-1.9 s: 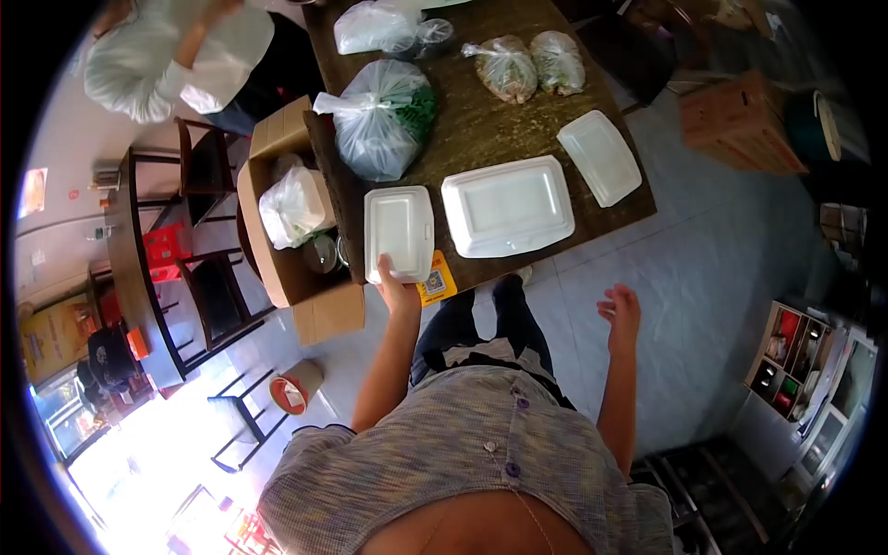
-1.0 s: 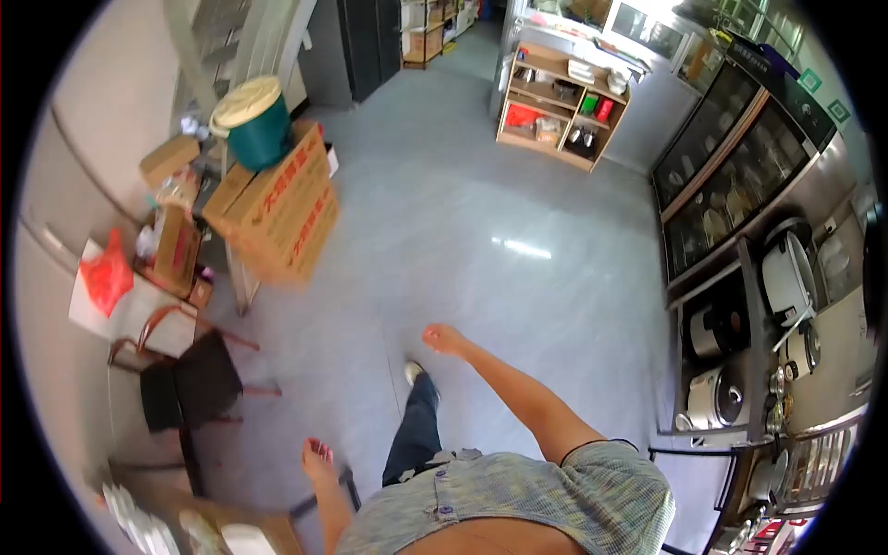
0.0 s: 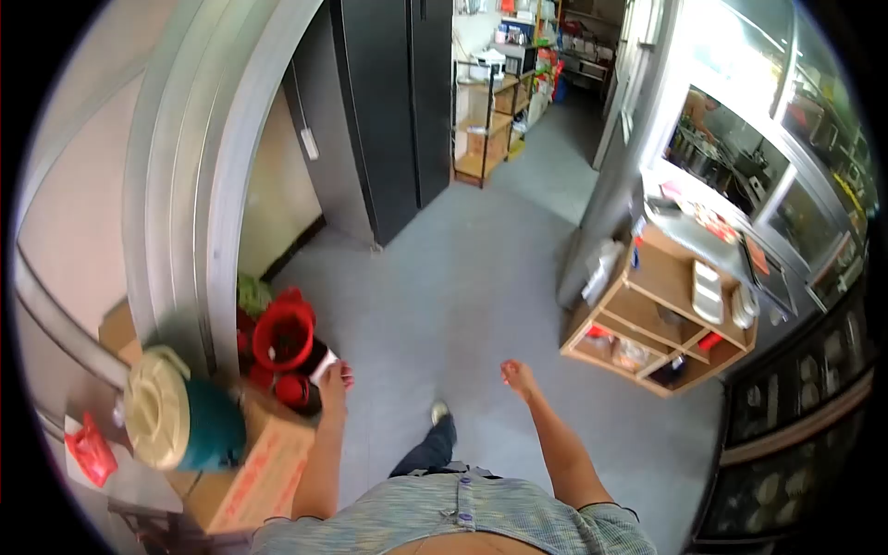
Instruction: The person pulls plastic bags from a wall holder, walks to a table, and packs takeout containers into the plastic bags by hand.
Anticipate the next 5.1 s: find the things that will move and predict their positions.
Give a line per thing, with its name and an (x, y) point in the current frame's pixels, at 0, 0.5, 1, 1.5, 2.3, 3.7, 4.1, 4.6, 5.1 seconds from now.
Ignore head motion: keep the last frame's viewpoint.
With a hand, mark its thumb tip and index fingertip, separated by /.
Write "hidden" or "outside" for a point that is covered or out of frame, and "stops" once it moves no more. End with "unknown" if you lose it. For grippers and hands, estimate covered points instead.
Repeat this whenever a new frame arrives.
white plastic bag with green print: hidden hidden hidden hidden (482, 3) (488, 21) (483, 50) stops
left hand: (338, 362)/(348, 365) (458, 150)/(461, 156) (426, 129)/(428, 134) (437, 114)/(437, 118) (467, 88)/(466, 91) (480, 51)/(475, 51) stops
right hand: (506, 370)/(503, 376) (577, 291)/(574, 295) (499, 69)/(497, 73) (491, 19)/(491, 22) (483, 6)/(481, 6) (486, 33)/(487, 33) (486, 10)/(485, 10) stops

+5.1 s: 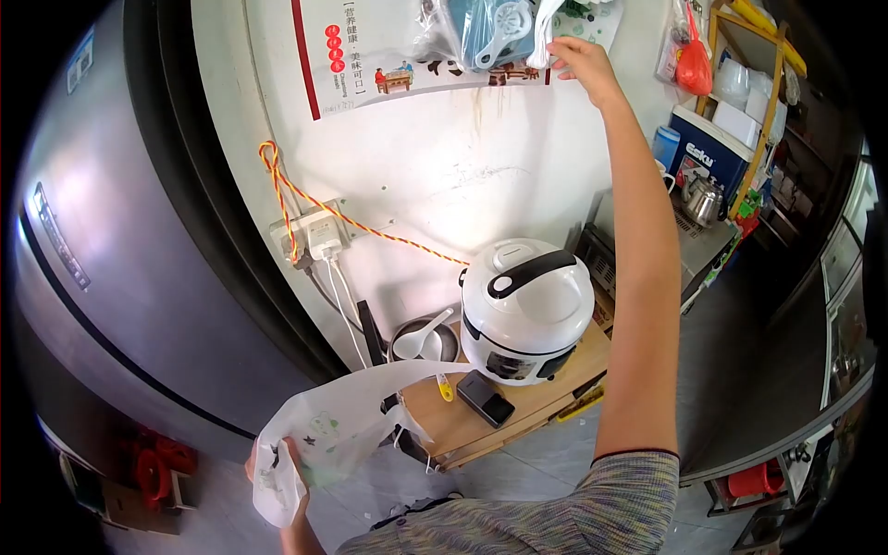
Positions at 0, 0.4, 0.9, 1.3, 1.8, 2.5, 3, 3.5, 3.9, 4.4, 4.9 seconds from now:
white plastic bag with green print: (322, 427) (327, 426) (323, 431) (322, 436) (312, 470) hidden hidden hidden hidden hidden hidden
white plastic bag with green print: (572, 25) (573, 24) (565, 19) (565, 25) (338, 256) hidden hidden hidden hidden hidden hidden
left hand: (287, 441)/(278, 437) (290, 441)/(286, 444) (287, 445)/(285, 450) (288, 449)/(284, 453) (296, 476)/(290, 458) unknown
right hand: (550, 45)/(547, 44) (548, 40)/(548, 39) (544, 39)/(547, 40) (554, 52)/(565, 57) (431, 227)/(435, 220) unknown

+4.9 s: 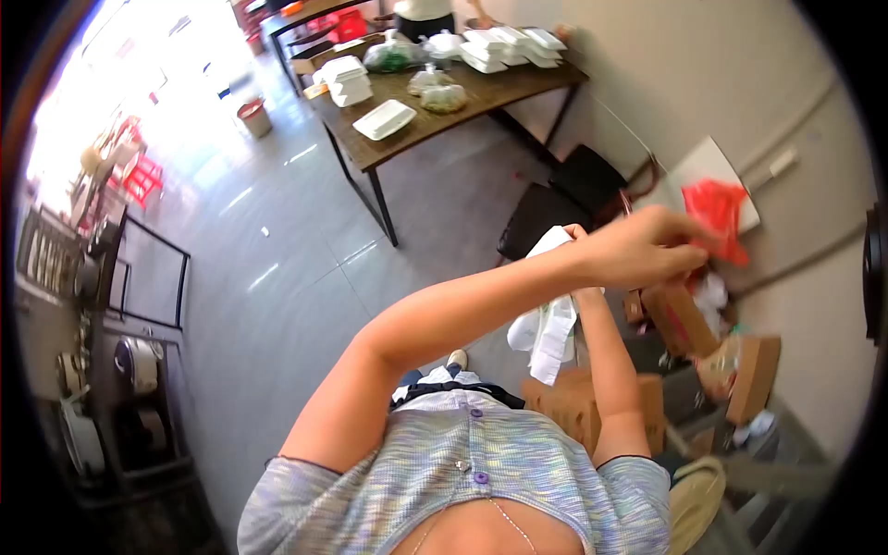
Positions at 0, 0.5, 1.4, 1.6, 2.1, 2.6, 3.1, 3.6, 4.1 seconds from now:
white plastic bag with green print: (541, 298) (439, 121) (380, 50) (354, 71) (330, 66) (344, 72) (317, 81) (331, 84) (329, 91)
white plastic bag with green print: (555, 326) (455, 146) (409, 58) (370, 58) (336, 78) (384, 88) (341, 87) (356, 92) (360, 101)
left hand: (659, 261)/(671, 235) (447, 102)/(434, 72) (386, 59)/(386, 57) (337, 92)/(345, 103) (306, 74)/(314, 74) (318, 64)/(323, 66) (335, 71)/(335, 77) stops
right hand: (562, 240)/(560, 236) (460, 96)/(454, 92) (387, 35)/(386, 40) (359, 38)/(356, 42) (363, 41)/(360, 45) (384, 57)/(389, 58) (328, 71)/(332, 75) (347, 71)/(349, 76) (352, 81)/(352, 86)

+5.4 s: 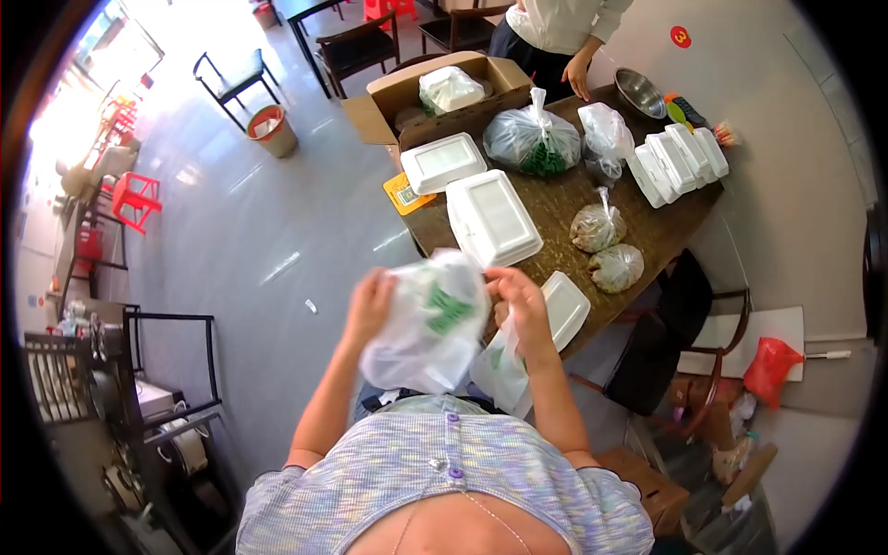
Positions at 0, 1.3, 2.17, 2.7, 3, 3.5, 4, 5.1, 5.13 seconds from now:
white plastic bag with green print: (430, 322) (508, 145) (495, 130) (472, 94) (384, 157) (411, 215) (384, 224) (305, 261) (298, 257)
white plastic bag with green print: (505, 368) (558, 223) (541, 203) (544, 193) stops
stack of large white takeout containers: (494, 216) (494, 216) (494, 216) (495, 219) (493, 220) (495, 216) (455, 235) (388, 272) (378, 269)
left hand: (388, 277)/(388, 281) (554, 155)/(560, 146) (547, 129)/(547, 123) (464, 63)/(464, 60) (377, 137)/(376, 128) (474, 193)/(463, 186) (428, 197)/(433, 210) (292, 243)/(292, 235) (284, 240)/(284, 233)
right hand: (509, 282)/(494, 279) (571, 199)/(581, 199) (552, 168)/(561, 166) (518, 207)/(528, 205) (507, 214)/(510, 209) (506, 209)/(509, 200) (547, 259)/(546, 248) (418, 275)/(409, 255) (408, 270)/(399, 252)

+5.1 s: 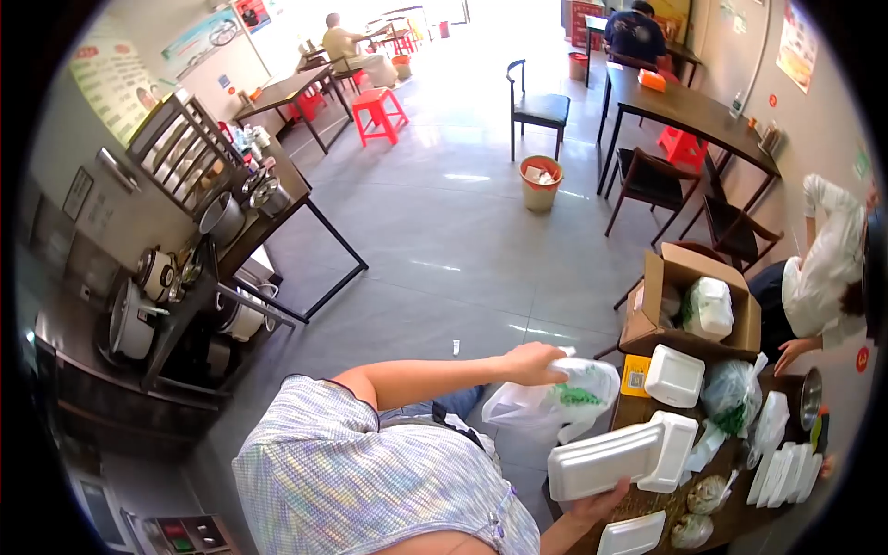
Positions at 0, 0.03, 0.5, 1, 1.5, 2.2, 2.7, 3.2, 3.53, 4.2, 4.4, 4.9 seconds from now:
white plastic bag with green print: (558, 398) (556, 391) (547, 274) (535, 235) (557, 263) (568, 294) (569, 500) (585, 530) (572, 498) (623, 490) (645, 487) (665, 495)
stack of large white takeout containers: (605, 461) (602, 453) (513, 341) (531, 238) (558, 241) (577, 280) (589, 511) (606, 539) (588, 502) (650, 490) (661, 483) (666, 491)
stack of large white takeout containers: (669, 452) (669, 452) (669, 452) (669, 452) (669, 452) (669, 452) (669, 452) (669, 452) (661, 452) (703, 455) stops
left hand: (564, 379)/(562, 364) (561, 371)/(558, 355) (535, 273)/(542, 261) (497, 283)/(511, 263) (495, 253)/(497, 253) (535, 370)/(534, 380) (551, 480)/(516, 503) (537, 519)/(536, 523) (644, 449)/(633, 443) (698, 450)/(680, 446) (671, 454)/(675, 421) (703, 454)/(699, 454)
right hand: (624, 484)/(622, 455) (622, 476)/(619, 448) (542, 348)/(537, 333) (571, 250)/(554, 234) (590, 259)/(579, 248) (586, 282)/(585, 280) (587, 514)/(591, 507) (593, 542)/(593, 534) (564, 502)/(566, 501) (634, 497)/(632, 492) (648, 494)/(646, 491) (636, 514)/(640, 515)

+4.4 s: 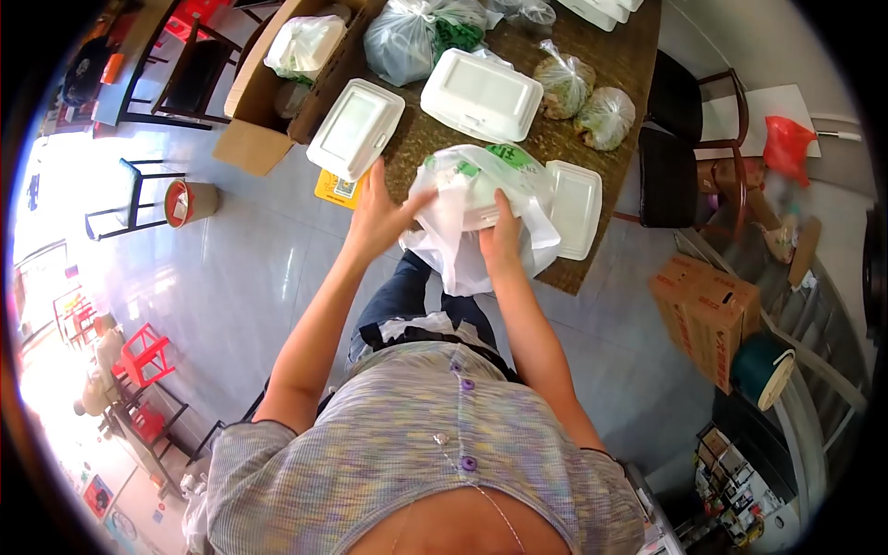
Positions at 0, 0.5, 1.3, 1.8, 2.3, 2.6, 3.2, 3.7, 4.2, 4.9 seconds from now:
white plastic bag with green print: (481, 208) (489, 210) (494, 228) (482, 233) (489, 209) (487, 213) (479, 203) (476, 206) (467, 202) (458, 198)
stack of large white takeout containers: (479, 191) (483, 208) (483, 208) (494, 214) (493, 204) (494, 204) (492, 193) (485, 186) (483, 185) (478, 171)
left hand: (427, 187)/(389, 160) (400, 197)/(409, 188) (391, 206)/(385, 161) (428, 308)/(419, 255) (373, 225)/(399, 228) (419, 192)/(428, 203) (416, 207)/(428, 206) (457, 260)/(442, 243) (500, 277)/(497, 267) (489, 263)/(481, 248)
right hand: (500, 194)/(500, 187) (517, 229)/(528, 211) (629, 185)/(627, 176) (438, 219)/(437, 199) (491, 191)/(496, 164) (509, 184)/(517, 171) (507, 201)/(506, 189) (497, 206)/(493, 197) (494, 199)/(490, 186) (502, 185)/(497, 173)

